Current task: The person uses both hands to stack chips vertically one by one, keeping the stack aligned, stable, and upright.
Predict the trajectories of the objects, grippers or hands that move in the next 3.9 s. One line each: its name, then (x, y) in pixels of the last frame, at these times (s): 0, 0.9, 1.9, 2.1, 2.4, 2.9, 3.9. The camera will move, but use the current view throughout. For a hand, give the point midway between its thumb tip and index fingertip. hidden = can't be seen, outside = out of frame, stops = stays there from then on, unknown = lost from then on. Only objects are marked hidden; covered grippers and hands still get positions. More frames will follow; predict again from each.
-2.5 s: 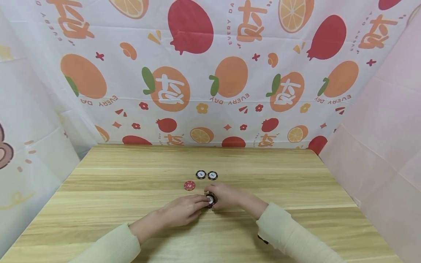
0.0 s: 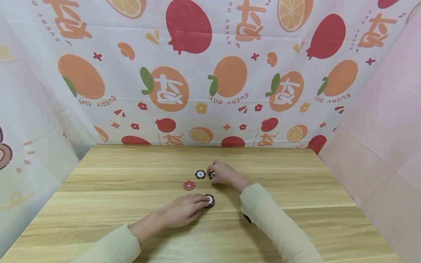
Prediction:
black poker chip: (212, 175) (213, 182) (212, 190) (212, 191) (210, 194) (208, 198) (210, 201)
right hand: (199, 179) (199, 187) (196, 194) (196, 196) (195, 199) (194, 202) (194, 207)

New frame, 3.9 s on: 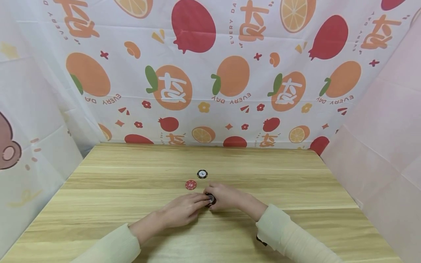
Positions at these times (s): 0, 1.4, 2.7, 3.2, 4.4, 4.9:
black poker chip: (202, 174) (202, 174) (202, 174) (202, 173) (208, 178) (211, 182)
right hand: (196, 204) (196, 202) (201, 181) (187, 174) (195, 181) (196, 186)

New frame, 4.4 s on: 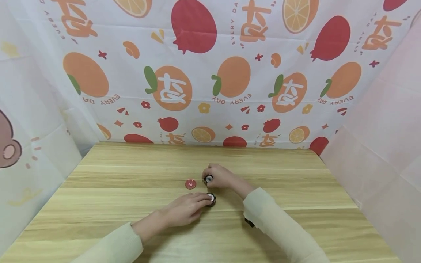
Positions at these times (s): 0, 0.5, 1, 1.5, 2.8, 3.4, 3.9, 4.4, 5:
black poker chip: (209, 179) (212, 183) (212, 188) (212, 192) (211, 197) stops
right hand: (195, 182) (197, 187) (197, 192) (196, 197) (195, 202) (196, 203) (195, 202) (195, 196) (177, 189)

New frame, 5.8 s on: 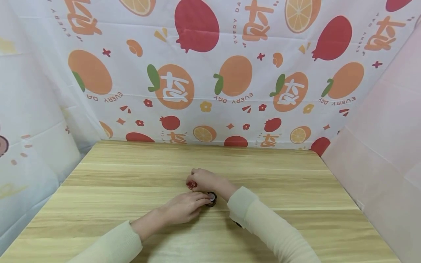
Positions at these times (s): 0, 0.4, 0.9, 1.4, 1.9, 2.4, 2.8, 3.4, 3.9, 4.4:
red poker chip: (191, 184) (197, 182) (203, 182) (210, 180) (213, 185) (215, 187) (215, 189) (215, 189) (213, 192) (213, 193)
right hand: (178, 188) (184, 187) (188, 187) (194, 184) (197, 189) (198, 191) (199, 192) (199, 193) (197, 194) (196, 194)

